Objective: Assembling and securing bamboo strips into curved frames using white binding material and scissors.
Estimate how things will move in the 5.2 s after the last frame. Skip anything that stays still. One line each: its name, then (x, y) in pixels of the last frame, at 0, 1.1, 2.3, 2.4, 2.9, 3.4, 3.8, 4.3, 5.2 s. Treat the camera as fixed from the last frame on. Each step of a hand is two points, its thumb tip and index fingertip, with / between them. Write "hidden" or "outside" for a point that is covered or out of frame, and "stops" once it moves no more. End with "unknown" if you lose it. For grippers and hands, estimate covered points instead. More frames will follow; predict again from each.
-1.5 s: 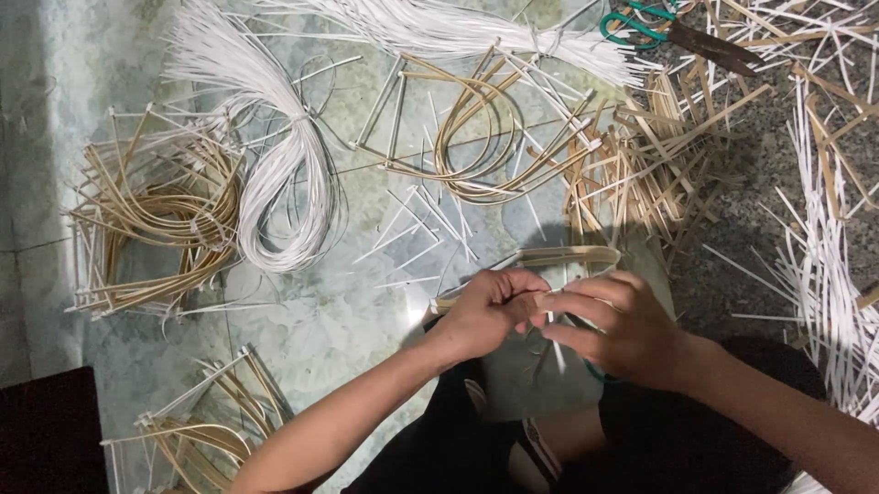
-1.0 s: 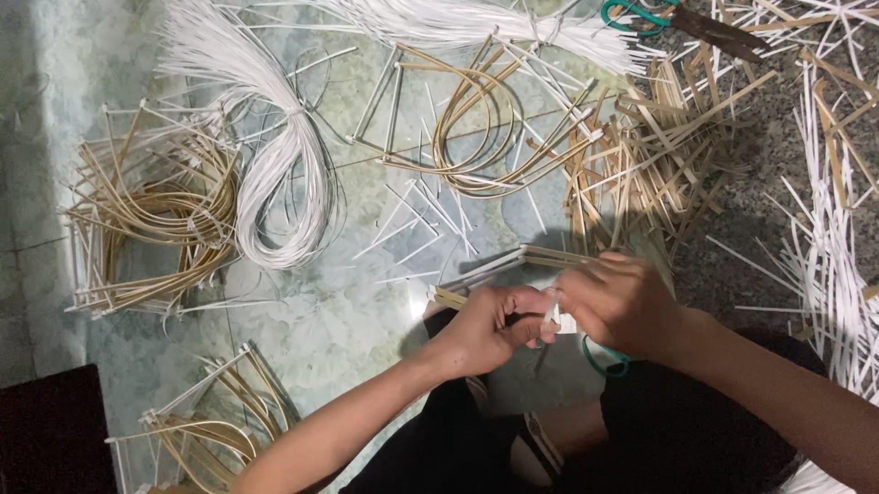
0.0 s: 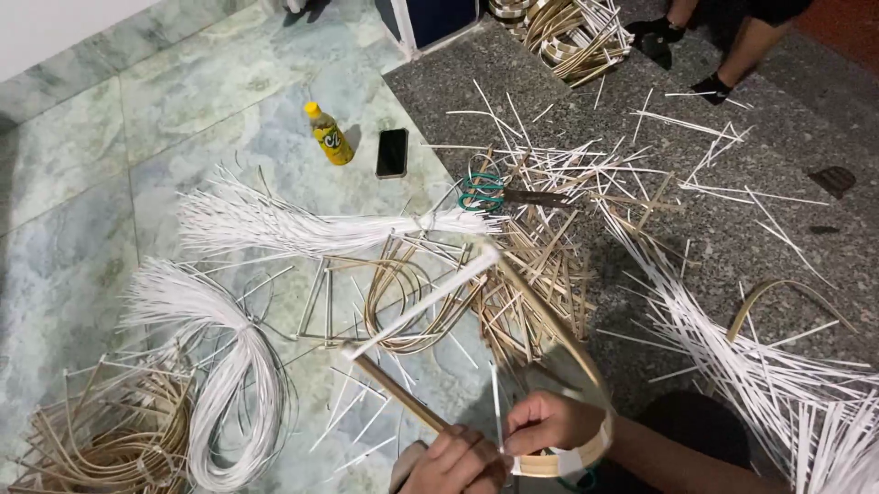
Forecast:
curved bamboo frame with white bindings: (481, 360) (464, 360) (547, 365) (554, 366) (570, 390) (580, 400) (463, 368) (474, 343) (361, 351)
small green-handled scissors: (533, 480) (533, 480) (533, 480) (533, 480) (533, 480) (533, 480) (533, 480) (533, 480) (576, 453)
white binding strip: (497, 412) hidden (465, 385) (467, 388) (469, 400) (479, 408) (542, 444) (486, 445) (453, 393)
left hand: (493, 476)/(494, 466) (457, 387)/(463, 373) (460, 387)/(472, 374) (460, 387)/(472, 375) (456, 389)/(464, 375) (459, 383)/(464, 365) (476, 429)/(471, 375) (489, 425)/(485, 418) (404, 400)/(401, 371)
right hand: (514, 447)/(509, 451) (497, 335)/(496, 332) (475, 377)/(470, 370) (475, 377)/(471, 369) (488, 423)/(485, 384) (492, 453)/(492, 450) (549, 439)/(546, 452) (496, 468)/(506, 469) (566, 462)/(581, 448)

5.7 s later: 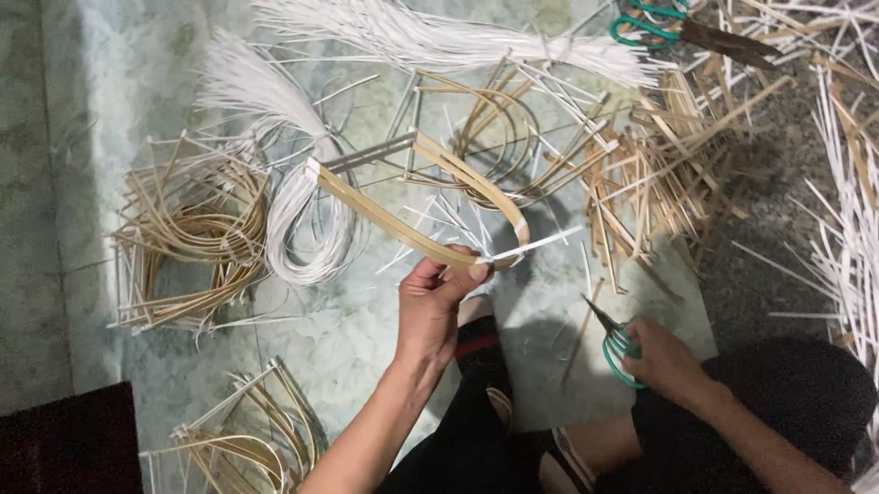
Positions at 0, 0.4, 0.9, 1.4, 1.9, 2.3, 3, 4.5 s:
curved bamboo frame with white bindings: (419, 206) (413, 198) (415, 200) (553, 268) (563, 265) (457, 265) (443, 361) (455, 369)
small green-handled scissors: (615, 343) (570, 319) (572, 338) (586, 341) (586, 341) (586, 341) (569, 334) (529, 258)
left hand: (479, 270)/(469, 251) (496, 275)/(487, 255) (488, 287)/(484, 271) (547, 364)/(560, 351) (542, 296)/(563, 301) (385, 204)/(390, 191) (481, 260)/(500, 245) (485, 269)/(504, 258)
right hand: (627, 361)/(635, 341) (550, 335)/(568, 302) (561, 339)/(577, 324) (580, 214)/(573, 207) (577, 243)/(573, 223) (532, 310)/(535, 300) (591, 358)/(585, 342) (552, 280)/(550, 241)

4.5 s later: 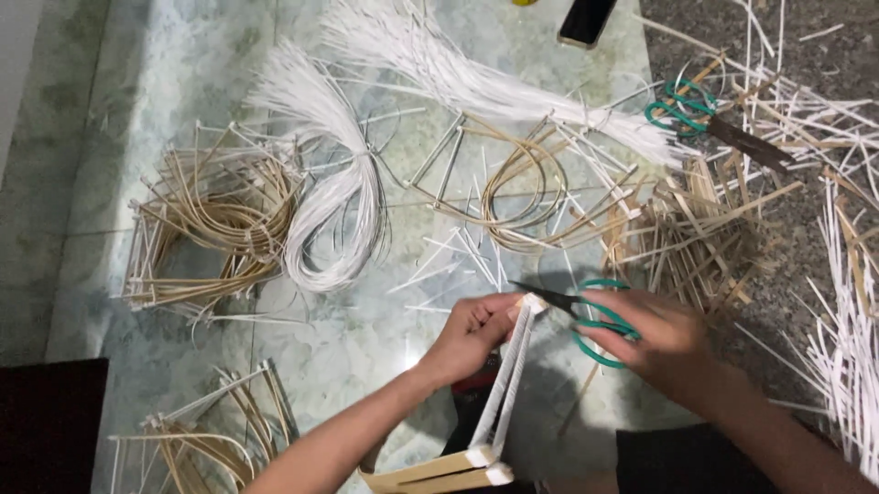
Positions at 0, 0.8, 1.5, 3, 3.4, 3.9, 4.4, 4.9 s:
curved bamboo frame with white bindings: (474, 409) (471, 417) (468, 395) (185, 396) outside stops
small green-handled scissors: (584, 313) (580, 330) (607, 315) (539, 375) (544, 375) (569, 383) (563, 357) (576, 360)
U-shaped bamboo strip with white crossbar: (497, 176) (497, 176) (497, 176) (497, 176) (497, 176) (490, 191) (484, 143) (509, 224)
U-shaped bamboo strip with white crossbar: (481, 165) (481, 165) (481, 165) (481, 165) (481, 165) (475, 179) (467, 130) (508, 231)
left hand: (517, 311)/(536, 304) (522, 330)/(544, 313) (503, 310)/(520, 298) (184, 307)/(179, 303) (41, 493)/outside (467, 231)/(463, 210) (486, 188)/(489, 182) (426, 232)/(440, 231)
right hand: (584, 335)/(590, 296) (567, 358)/(572, 295) (586, 327)/(586, 316) (563, 374)/(563, 349) (559, 384)/(567, 365) (561, 376)/(567, 371) (550, 336)/(542, 325) (553, 338)/(566, 299)

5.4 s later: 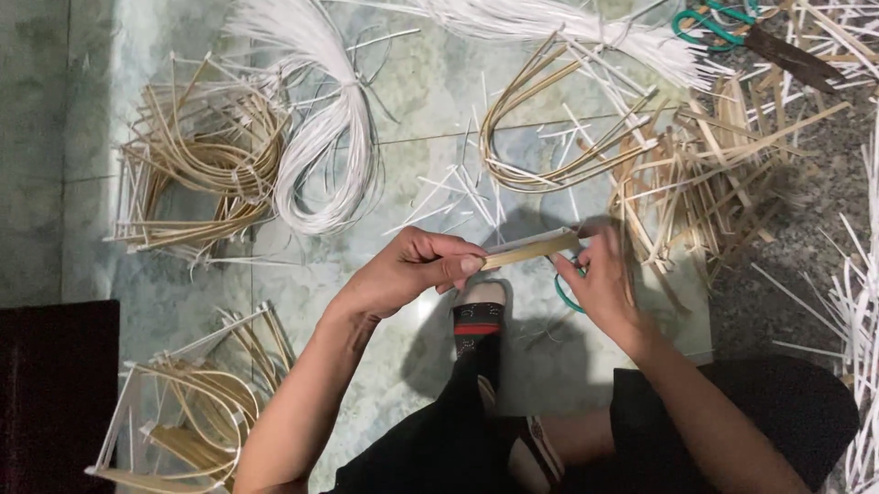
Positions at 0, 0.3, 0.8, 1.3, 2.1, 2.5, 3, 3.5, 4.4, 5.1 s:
U-shaped bamboo strip with white crossbar: (522, 251) (510, 267) (501, 269) (503, 280) (509, 318) (505, 326) (507, 318) (508, 309) (503, 300) (497, 304)
U-shaped bamboo strip with white crossbar: (530, 244) (519, 263) (509, 265) (510, 270) (514, 312) (511, 322) (513, 312) (513, 304) (507, 291) (502, 293)
left hand: (473, 265)/(488, 260) (463, 272)/(480, 272) (456, 275)/(471, 267) (464, 287)/(473, 271) (471, 323)/(483, 319) (476, 330)/(490, 325) (480, 321)/(490, 320) (474, 315)/(482, 313) (467, 307)/(479, 305) (461, 308)/(472, 304)
right hand: (555, 260)/(586, 241) (538, 272)/(547, 259) (543, 276)/(544, 250) (545, 285)/(551, 276) (549, 306)/(547, 281) (531, 328)/(527, 297) (531, 326)/(528, 296) (594, 282)/(582, 251) (550, 288)/(541, 264) (547, 292)/(539, 268)

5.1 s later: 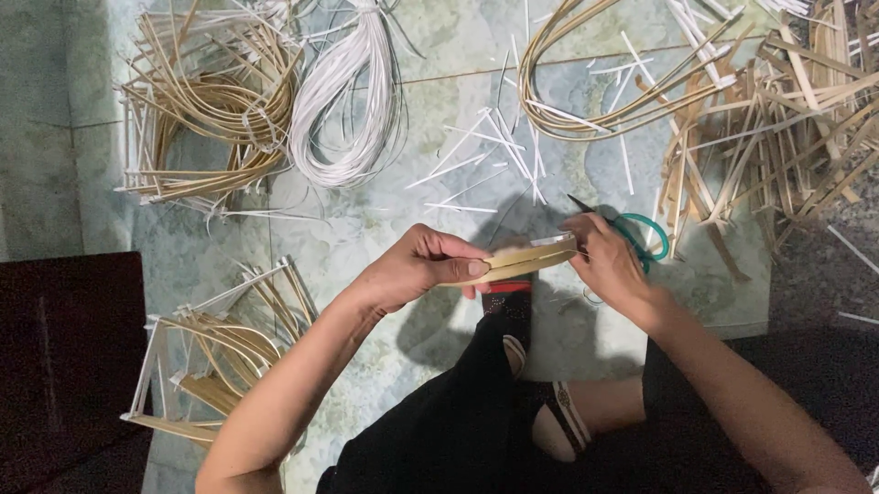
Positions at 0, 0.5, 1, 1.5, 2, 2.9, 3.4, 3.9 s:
U-shaped bamboo strip with white crossbar: (519, 266) (415, 165) (533, 178) (523, 239) (522, 238) (511, 267) (524, 260) (536, 257)
U-shaped bamboo strip with white crossbar: (525, 254) (601, 155) (563, 180) (531, 231) (529, 231) (516, 260) (529, 253) (540, 247)
left hand: (480, 271)/(492, 266) (419, 190)/(434, 164) (506, 222)/(532, 198) (465, 248)/(485, 239) (482, 247)/(493, 245) (487, 267)/(495, 266) (501, 261)/(512, 266) (502, 263)/(511, 263)
right hand: (573, 252)/(565, 226) (563, 241)/(562, 222) (524, 287)/(528, 260) (564, 244)/(567, 215) (566, 237)/(561, 223) (529, 276)/(523, 236) (534, 277)/(519, 237) (571, 234)/(566, 224)

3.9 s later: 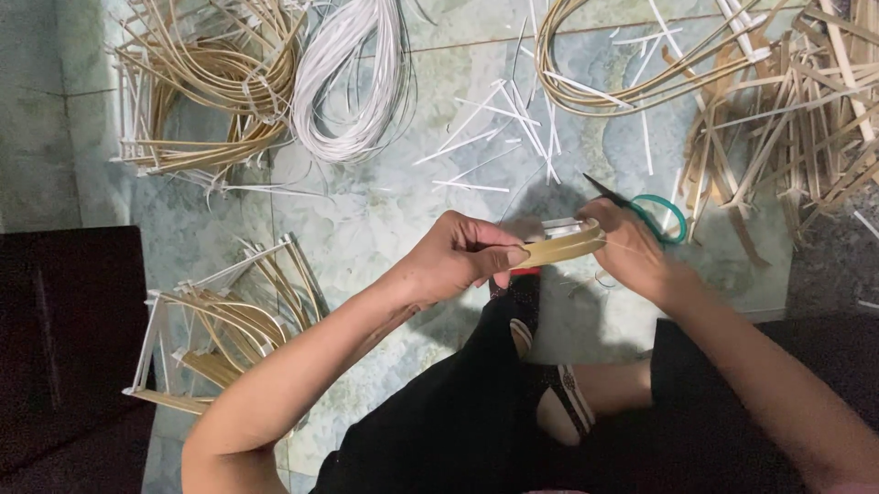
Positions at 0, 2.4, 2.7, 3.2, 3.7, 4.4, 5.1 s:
U-shaped bamboo strip with white crossbar: (552, 251) hidden (562, 247) (559, 270) (554, 275) (541, 280) (572, 269)
U-shaped bamboo strip with white crossbar: (556, 242) hidden (573, 243) (564, 261) (559, 268) (546, 274) (576, 263)
long white binding strip: hidden outside outside (576, 377) (570, 387) (563, 396) (661, 350)
right hand: (587, 226)/(581, 216) outside (736, 378)/(726, 366) (554, 303)/(539, 302) (556, 263)/(554, 241) (570, 289)/(545, 278) (563, 258)/(566, 256)

